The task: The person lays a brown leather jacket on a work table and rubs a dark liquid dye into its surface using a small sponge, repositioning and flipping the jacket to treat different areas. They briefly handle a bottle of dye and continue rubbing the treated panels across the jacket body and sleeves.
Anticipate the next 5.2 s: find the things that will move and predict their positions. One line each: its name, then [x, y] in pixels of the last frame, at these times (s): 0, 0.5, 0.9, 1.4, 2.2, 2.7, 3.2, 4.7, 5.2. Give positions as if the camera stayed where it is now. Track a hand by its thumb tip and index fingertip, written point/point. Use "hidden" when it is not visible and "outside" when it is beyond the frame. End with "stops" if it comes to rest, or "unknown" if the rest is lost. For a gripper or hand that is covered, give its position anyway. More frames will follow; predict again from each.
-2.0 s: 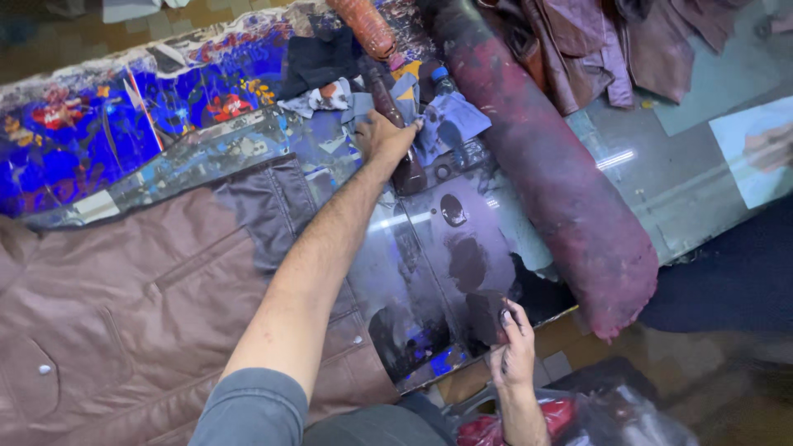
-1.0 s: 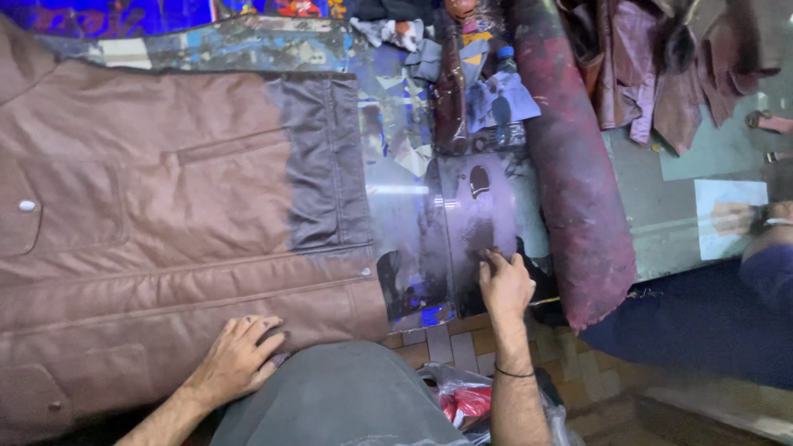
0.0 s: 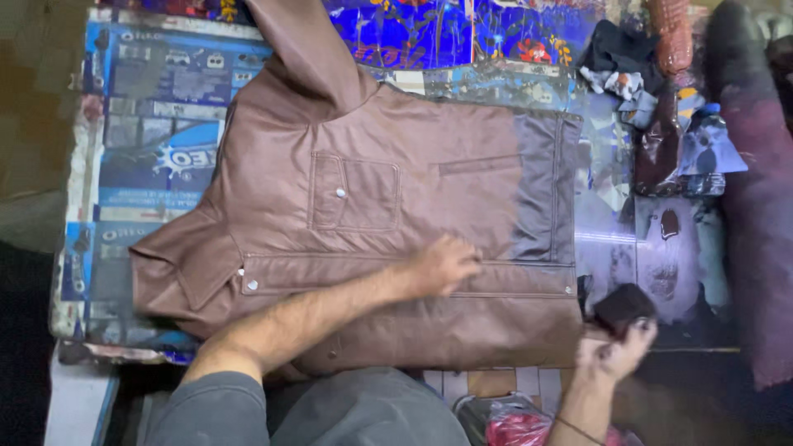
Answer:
small dark dye sponge: [623, 308] [535, 306] [520, 164] [473, 141] [529, 152] [510, 151] [480, 111] [482, 134] [432, 120]
brown leather jacket: [365, 223] [386, 225] [390, 223] [386, 221] [389, 222] [389, 220] [390, 217] [391, 214] [388, 204]
left hand: [457, 278]/[477, 267] [393, 100]/[394, 84] [410, 113]/[406, 99] [409, 112]/[403, 101] [407, 111]/[401, 100] [408, 110]/[401, 100] [408, 110]/[404, 99] [370, 102]/[380, 88] [370, 102]/[377, 76]
right hand: [638, 320]/[645, 303] [556, 315]/[550, 290] [506, 181]/[522, 165] [484, 149]/[482, 136] [517, 165]/[513, 151] [496, 158]/[491, 148] [489, 121]/[494, 105] [483, 149]/[476, 135] [440, 135]/[440, 122]

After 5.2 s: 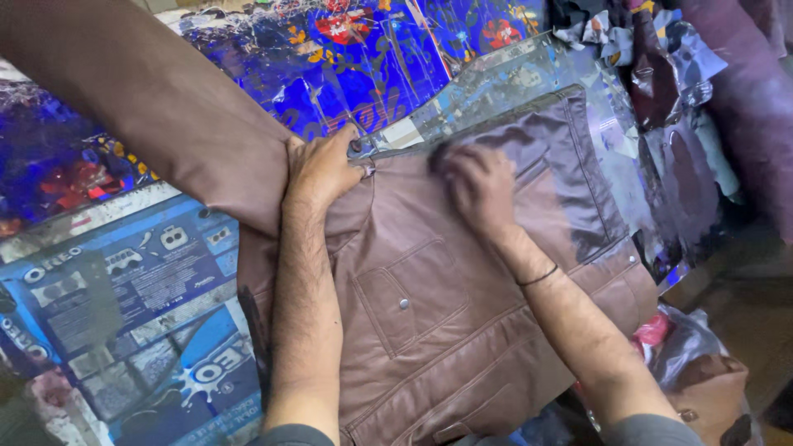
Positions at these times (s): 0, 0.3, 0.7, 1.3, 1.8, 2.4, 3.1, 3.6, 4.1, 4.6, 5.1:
small dark dye sponge: [445, 160] [405, 174] [405, 154] [400, 159] [401, 146] [387, 166] [444, 163] [523, 132] [456, 147] [555, 111] [511, 120]
left hand: [365, 170]/[357, 136] [363, 164]/[362, 142] [357, 162]/[360, 138] [350, 162]/[359, 135] stops
right hand: [461, 172]/[456, 159] [427, 179]/[420, 165] [412, 174]/[404, 164] [410, 172]/[402, 164] [400, 168]/[396, 153] [407, 179]/[390, 171] [441, 182]/[431, 167] [516, 146]/[510, 130] [470, 166]/[454, 147] [541, 123]/[540, 103] [509, 127]/[509, 112]

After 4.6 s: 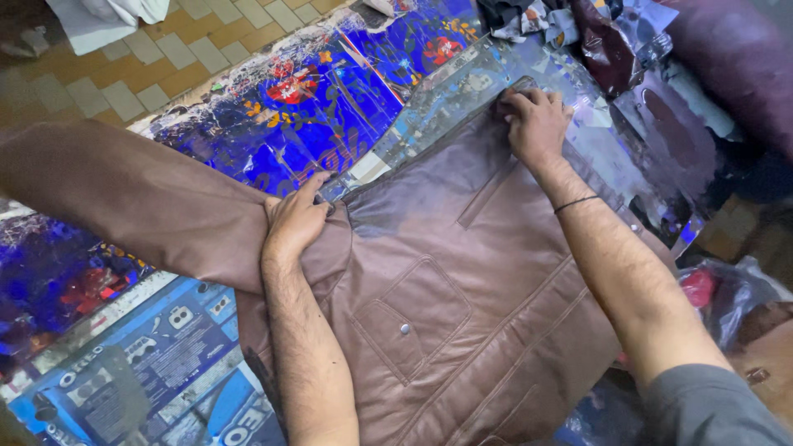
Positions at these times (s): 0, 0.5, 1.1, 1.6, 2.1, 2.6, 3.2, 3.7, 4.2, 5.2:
small dark dye sponge: [509, 105] [472, 124] [406, 175] [509, 99] [498, 163] [473, 194] [466, 195] [434, 216] [408, 231] [457, 196]
right hand: [500, 120]/[493, 102] [471, 132]/[467, 118] [417, 182]/[410, 168] [508, 117]/[499, 103] [516, 176]/[495, 163] [490, 196]/[476, 191] [479, 220]/[465, 207] [450, 236]/[431, 224] [439, 230]/[423, 223] [476, 196]/[464, 189]

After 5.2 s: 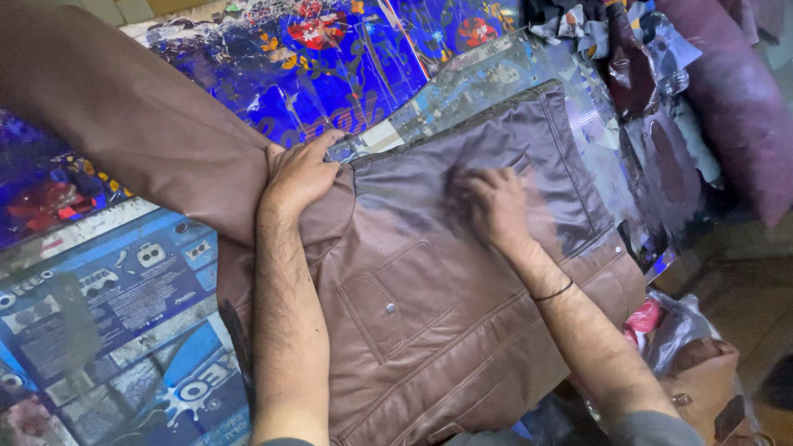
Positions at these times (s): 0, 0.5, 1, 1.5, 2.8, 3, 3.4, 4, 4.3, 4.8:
small dark dye sponge: [461, 186] [437, 179] [408, 205] [452, 195] [411, 214] [476, 156] [457, 150] [457, 131] [460, 136] [439, 129]
brown leather jacket: [431, 269] [432, 270] [432, 271] [432, 273] [429, 280] [429, 278] [427, 277] [418, 266] [426, 271] [433, 285]
left hand: [334, 162]/[342, 134] [335, 165]/[341, 138] [334, 164]/[342, 137] [334, 164]/[342, 137] [328, 169]/[333, 137] [328, 171]/[332, 139] [325, 171]/[330, 138] [311, 164]/[313, 137] [352, 220]/[339, 193] [369, 241]/[337, 206]
right hand: [480, 190]/[469, 180] [437, 202]/[426, 187] [428, 214]/[417, 197] [455, 219]/[446, 202] [434, 226]/[428, 208] [461, 175]/[465, 155] [467, 165]/[453, 153] [476, 142]/[467, 127] [470, 150]/[462, 135] [440, 155]/[420, 147]

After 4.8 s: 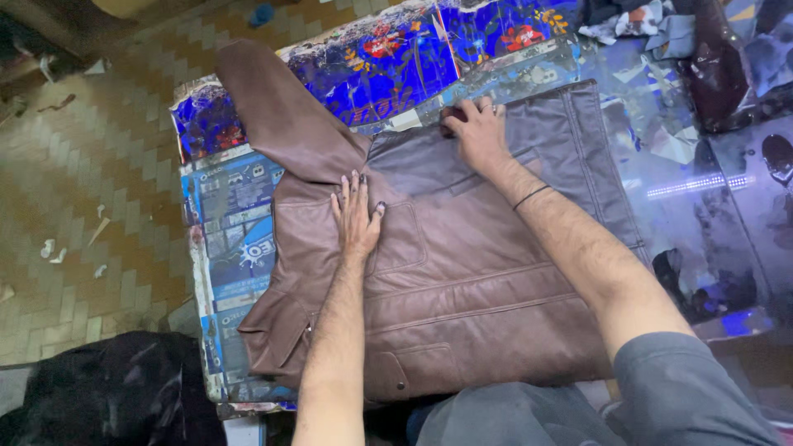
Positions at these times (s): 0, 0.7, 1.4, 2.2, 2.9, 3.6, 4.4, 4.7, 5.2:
small dark dye sponge: [452, 120] [714, 157] outside outside [632, 286] [504, 210] [547, 164] [547, 161] [482, 196]
left hand: [384, 202]/[363, 170] [380, 201]/[365, 175] [378, 202]/[370, 180] [395, 223]/[377, 196] [419, 252]/[412, 221] [430, 246]/[425, 214] stops
right hand: [452, 143]/[434, 134] [702, 170]/[729, 141] [792, 215]/outside outside [665, 289]/[646, 257] [518, 217]/[509, 200] [539, 176]/[528, 161] [535, 172]/[534, 156] [488, 203]/[484, 187]

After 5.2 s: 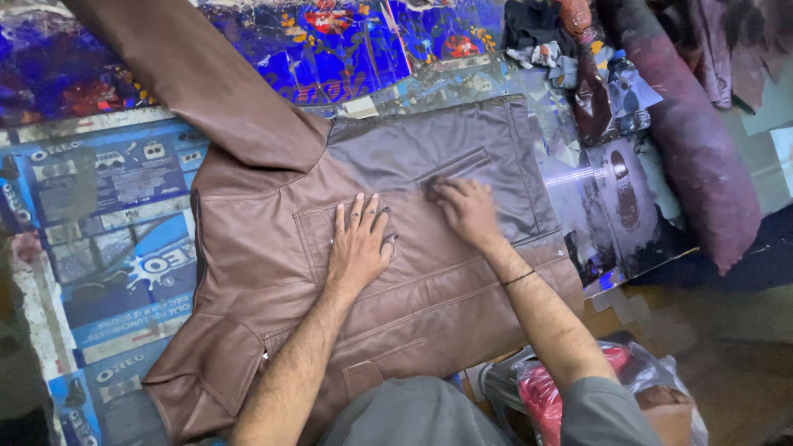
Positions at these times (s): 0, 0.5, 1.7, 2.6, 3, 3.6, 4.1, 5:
small dark dye sponge: [437, 191] [419, 197] [454, 179] [419, 192] [411, 190] [463, 163] [500, 155] [434, 195]
right hand: [442, 198]/[440, 182] [430, 205]/[426, 189] [458, 177]/[455, 166] [428, 193]/[427, 179] [414, 203]/[412, 186] [459, 166]/[462, 151] [491, 164]/[486, 151] [439, 211]/[429, 199]

